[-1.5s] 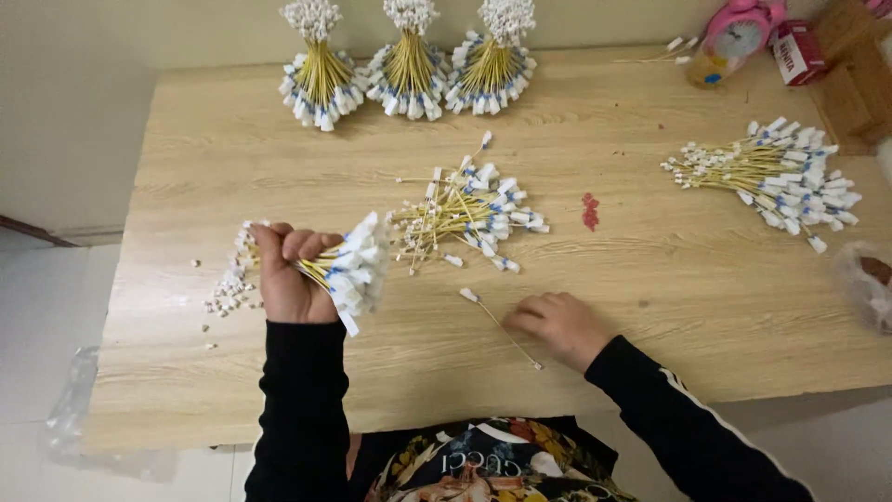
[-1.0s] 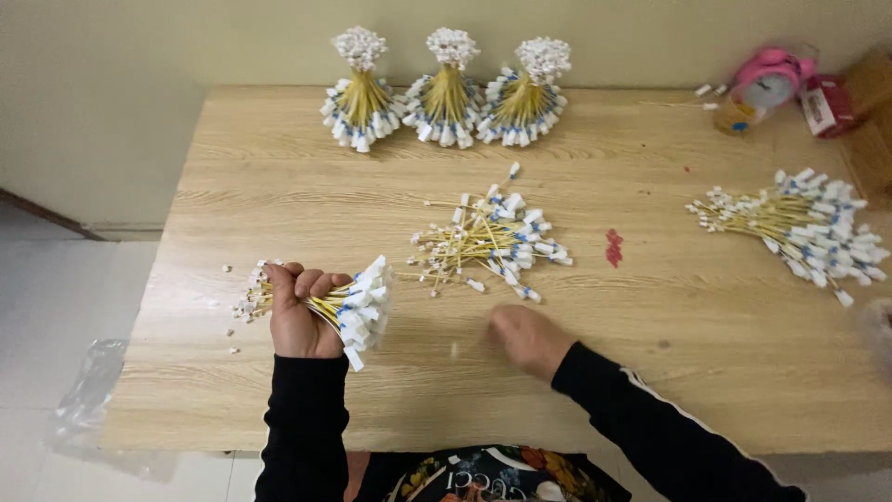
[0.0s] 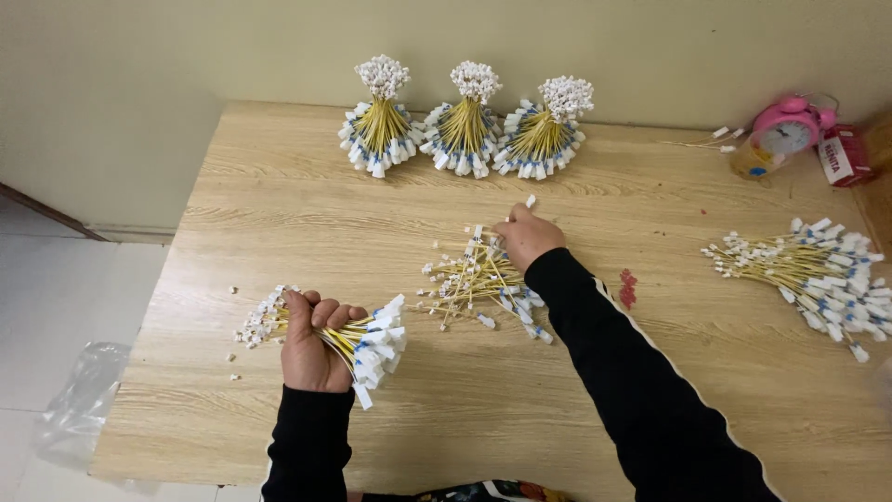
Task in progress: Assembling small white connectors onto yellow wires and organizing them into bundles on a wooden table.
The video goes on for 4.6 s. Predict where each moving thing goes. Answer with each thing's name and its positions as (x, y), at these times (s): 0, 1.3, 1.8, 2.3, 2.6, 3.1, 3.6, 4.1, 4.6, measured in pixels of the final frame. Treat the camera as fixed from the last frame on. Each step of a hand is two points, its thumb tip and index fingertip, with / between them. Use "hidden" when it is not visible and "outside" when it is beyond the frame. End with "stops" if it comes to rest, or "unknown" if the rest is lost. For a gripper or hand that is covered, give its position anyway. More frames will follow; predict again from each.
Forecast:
large bundle of yellow wires with white connectors: (340, 337) (348, 347) (350, 348) (350, 348) (363, 344) (409, 313) (431, 286) (396, 274) (451, 315)
small bunch of yellow wires: (485, 262) (481, 265) (479, 270) (485, 257) (525, 225) (529, 237) (508, 266) (544, 245) (569, 297)
left hand: (287, 293)/(312, 295) (296, 302)/(322, 303) (302, 302)/(327, 306) (303, 301)/(330, 305) (317, 293)/(338, 305) (422, 270)/(430, 259) (458, 237)/(461, 261) (386, 221)/(396, 237) (478, 264)/(479, 293)
right hand: (500, 243)/(501, 243) (485, 294)/(493, 255) (485, 301)/(464, 244) (493, 266)/(494, 252) (513, 221)/(529, 205) (505, 230)/(506, 222) (493, 267)/(507, 253) (536, 252)/(546, 236) (527, 244)/(518, 254)

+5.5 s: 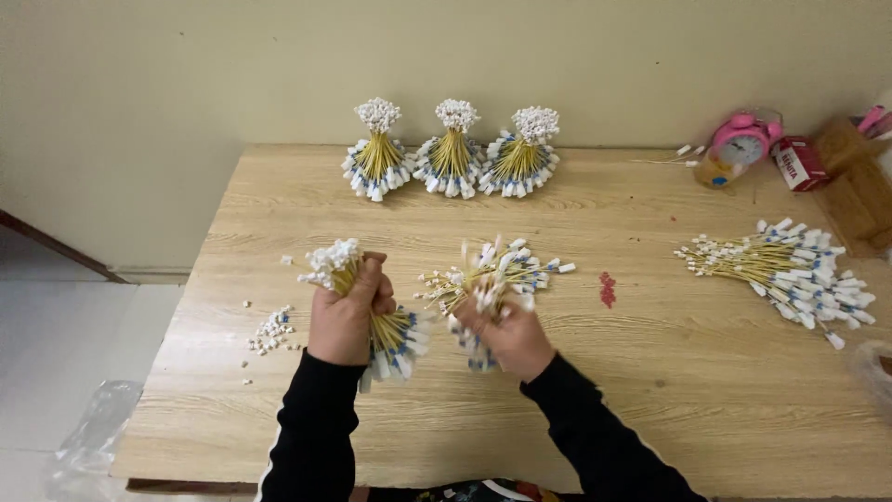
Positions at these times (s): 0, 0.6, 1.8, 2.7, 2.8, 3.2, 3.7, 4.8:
large bundle of yellow wires with white connectors: (368, 310) (382, 318) (446, 312) (381, 309) (383, 312) (441, 317) (462, 323) (455, 303)
small bunch of yellow wires: (485, 318) (479, 324) (473, 321) (472, 352) (473, 349) (506, 289) (499, 292) hidden
left hand: (378, 260)/(385, 258) (393, 273)/(400, 271) (481, 281)/(483, 291) (403, 270)/(404, 290) (408, 272)/(406, 293) (500, 321)/(482, 295) (494, 311)/(493, 296) (479, 276)/(480, 264)
right hand: (461, 313)/(466, 319) (450, 329)/(460, 293) (478, 302)/(471, 298) (456, 354)/(456, 318) (456, 346)/(457, 315) (482, 270)/(490, 247) (477, 289)/(478, 253) (432, 264)/(421, 163)

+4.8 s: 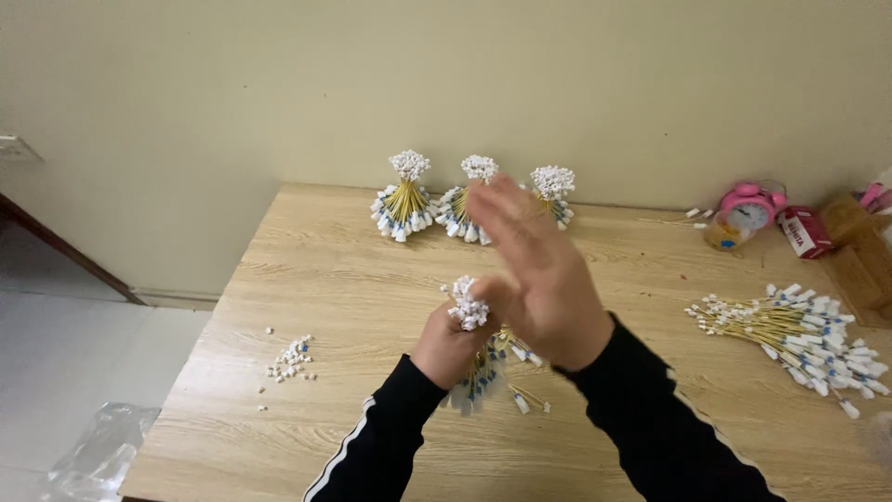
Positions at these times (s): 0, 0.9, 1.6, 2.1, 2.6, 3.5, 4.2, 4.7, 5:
large bundle of yellow wires with white connectors: (471, 342) (427, 314) (392, 309) (362, 337) (362, 361) (365, 366) (365, 365) (370, 362) (373, 363)
few yellow wires with white connectors: (524, 395) (524, 395) (524, 395) (524, 395) (497, 372) (539, 379) (531, 342) (570, 337) (563, 365)
left hand: (496, 318)/(497, 306) (399, 261)/(418, 261) (353, 265)/(376, 260) (337, 294)/(349, 288) (341, 317)/(355, 314) (346, 321)/(359, 318) (348, 320)/(362, 317) (353, 320)/(366, 316) (356, 320)/(369, 317)
right hand: (465, 298)/(459, 212) (553, 280)/(523, 261) (470, 335)/(463, 317) (544, 317)/(545, 318) (494, 390)/(505, 379) (528, 363)/(536, 353) (526, 350)/(528, 346) (565, 342)/(566, 336) (562, 366)/(559, 376)

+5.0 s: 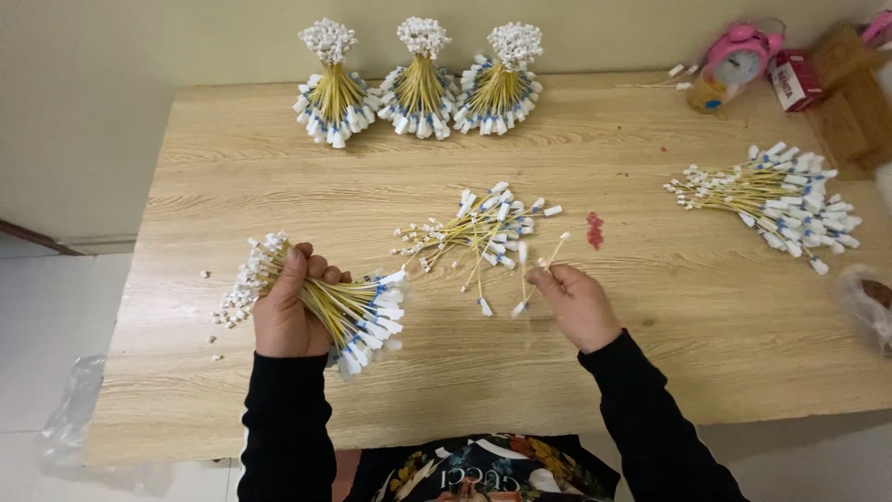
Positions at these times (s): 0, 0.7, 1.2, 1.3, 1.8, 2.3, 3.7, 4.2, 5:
large bundle of yellow wires with white connectors: (323, 298) (322, 305) (312, 305) (311, 303) (319, 302) (324, 303) (334, 307) (343, 306) (353, 305)
small bunch of yellow wires: (491, 218) (491, 218) (491, 218) (491, 218) (491, 218) (489, 217) (554, 192) (556, 265) (542, 264)
few yellow wires with white connectors: (538, 273) (539, 306) (484, 235) hidden hidden hidden hidden hidden hidden
single yellow wire with white connectors: (479, 276) (479, 276) (479, 276) (479, 276) (473, 246) hidden hidden hidden hidden
left hand: (292, 253)/(309, 247) (294, 259)/(310, 254) (284, 261)/(300, 256) (284, 260)/(301, 256) (293, 257)/(309, 253) (300, 257)/(315, 253) (311, 260)/(326, 255) (317, 257)/(333, 253) (336, 253)/(350, 250)
right hand: (537, 268)/(534, 278) (533, 313)/(536, 304) (487, 251)/(490, 245) (494, 247)/(497, 241) (488, 253)/(494, 262) (500, 235)/(502, 206) (542, 199)/(548, 203) (546, 249)/(552, 241) (524, 250)/(517, 251)

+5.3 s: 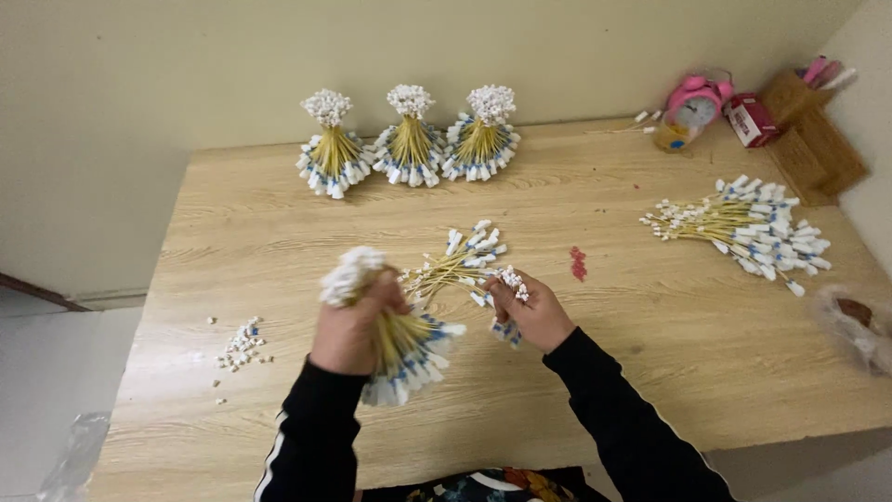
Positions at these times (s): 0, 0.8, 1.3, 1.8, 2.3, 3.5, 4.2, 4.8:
large bundle of yellow wires with white connectors: (383, 328) (433, 319) (431, 326) (434, 339) (311, 354) (352, 355) (363, 353) (370, 357)
small bunch of yellow wires: (507, 297) (473, 270) (472, 276) hidden hidden hidden hidden hidden
small bunch of yellow wires: (454, 265) (454, 265) (454, 265) (454, 265) (445, 274) (526, 225) (513, 291) (502, 298)
left hand: (392, 277)/(392, 280) (473, 295)/(460, 265) (451, 305)/(446, 281) (435, 298)/(434, 295) (313, 313)/(317, 311) (354, 313)/(360, 311) (369, 313)/(375, 307) (376, 315)/(381, 313)
right hand: (493, 287)/(488, 290) (449, 257)/(435, 253) (438, 274)/(438, 237) (437, 295)/(402, 263) (446, 302)/(436, 258) (500, 218)/(509, 212) (496, 272)/(497, 271) (490, 279)/(487, 274)

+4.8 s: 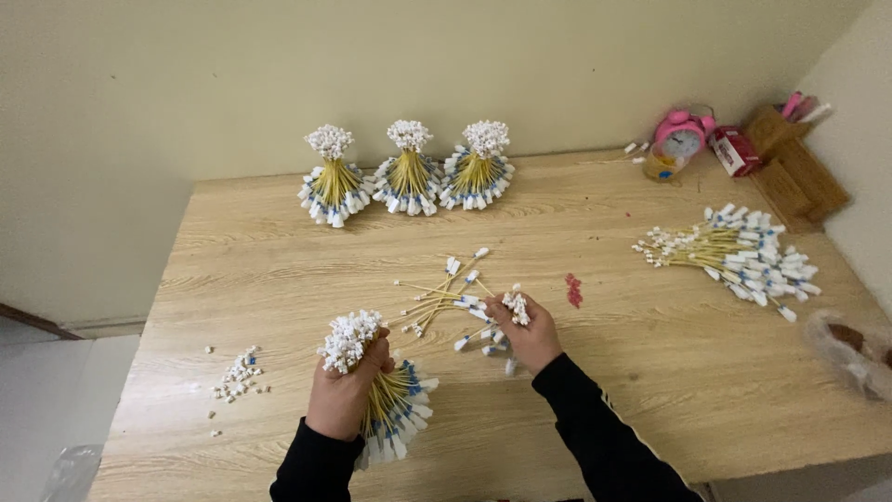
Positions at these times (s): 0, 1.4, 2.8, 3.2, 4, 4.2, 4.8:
large bundle of yellow wires with white connectors: (376, 383) (405, 347) (420, 339) (437, 339) (450, 334) (454, 337) (433, 338)
small bunch of yellow wires: (507, 323) (493, 293) (462, 303) (464, 319) (489, 288) (491, 295) hidden
left hand: (383, 341)/(388, 339) (425, 310)/(427, 324) (446, 299)/(444, 308) (459, 302)/(456, 297) (477, 318)/(461, 293) (464, 317)/(447, 293) (465, 307)/(469, 304)
right hand: (495, 305)/(492, 300) (471, 298)/(469, 285) (457, 312)/(455, 300) (458, 325)/(449, 302) (459, 284)/(454, 272) (462, 294)/(457, 277) (493, 238)/(476, 200)

